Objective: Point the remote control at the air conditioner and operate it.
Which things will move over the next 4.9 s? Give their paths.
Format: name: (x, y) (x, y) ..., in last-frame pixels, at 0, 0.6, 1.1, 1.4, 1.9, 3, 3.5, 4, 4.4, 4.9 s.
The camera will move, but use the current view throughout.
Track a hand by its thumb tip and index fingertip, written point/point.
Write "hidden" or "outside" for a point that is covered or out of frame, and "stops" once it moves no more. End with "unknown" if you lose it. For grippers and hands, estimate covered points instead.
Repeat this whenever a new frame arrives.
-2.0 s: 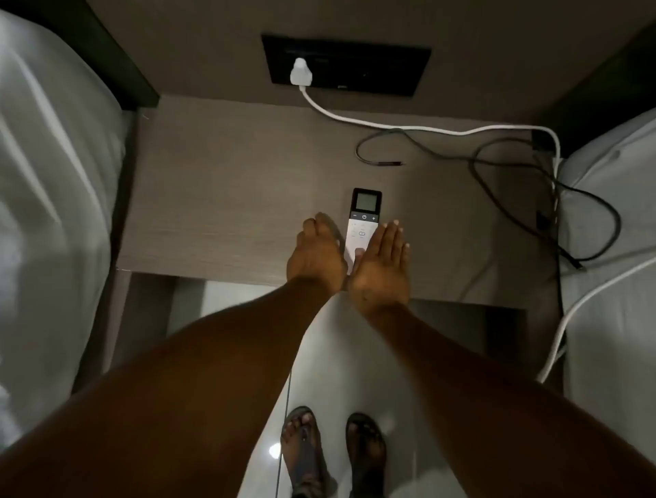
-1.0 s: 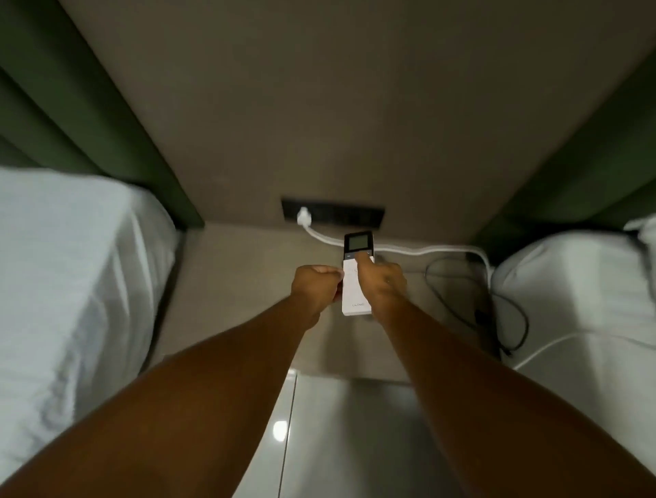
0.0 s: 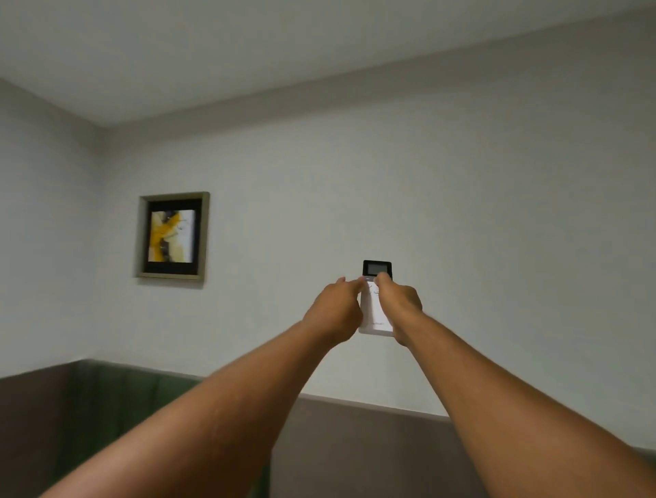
white and black air conditioner remote: (377, 298) outside hidden hidden hidden hidden hidden hidden hidden hidden
right hand: (379, 281)/(373, 296) outside unknown

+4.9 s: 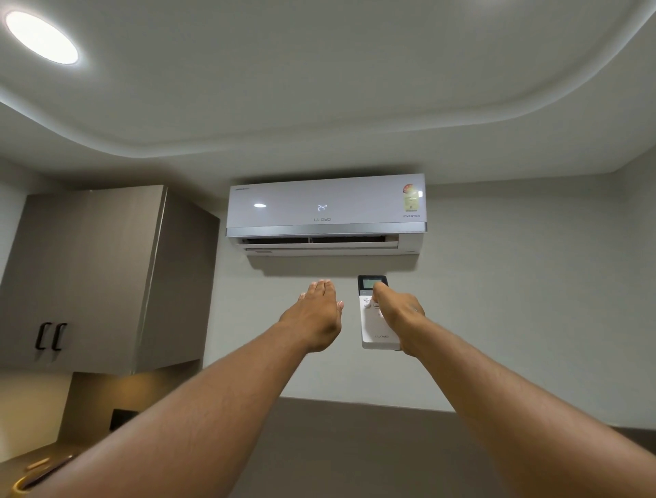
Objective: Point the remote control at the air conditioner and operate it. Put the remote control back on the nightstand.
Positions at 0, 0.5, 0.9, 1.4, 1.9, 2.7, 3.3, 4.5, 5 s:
white and black air conditioner remote: (377, 311) (374, 314) (376, 314) (369, 316) (365, 318) (365, 319) (374, 322) hidden hidden
left hand: (338, 303)/(327, 281) (337, 301)/(326, 278) (335, 298)/(324, 277) (333, 299)/(321, 277) (328, 302)/(317, 281) (325, 305)/(313, 283) (336, 310)/(324, 288) unknown
right hand: (376, 297)/(375, 309) (373, 299)/(370, 310) (376, 299)/(373, 311) (368, 300)/(366, 312) (364, 303)/(364, 315) (365, 305)/(362, 315) (370, 308)/(369, 319) unknown

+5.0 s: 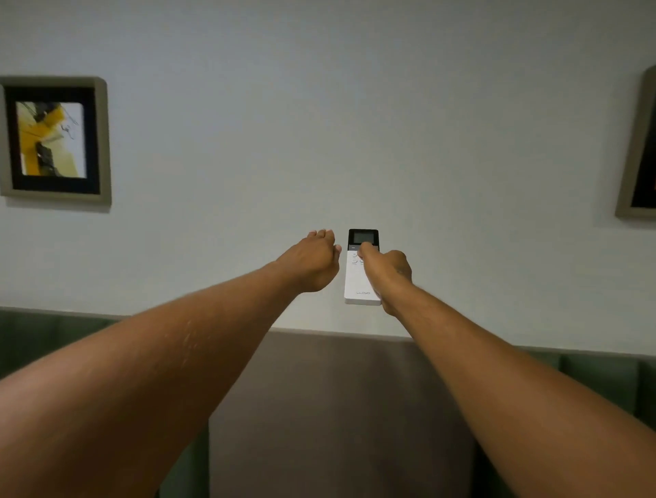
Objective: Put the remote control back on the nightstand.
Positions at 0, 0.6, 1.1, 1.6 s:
white and black air conditioner remote: (363, 267) outside outside outside
left hand: (336, 253)/(329, 252) outside outside outside
right hand: (364, 256)/(361, 269) outside outside outside

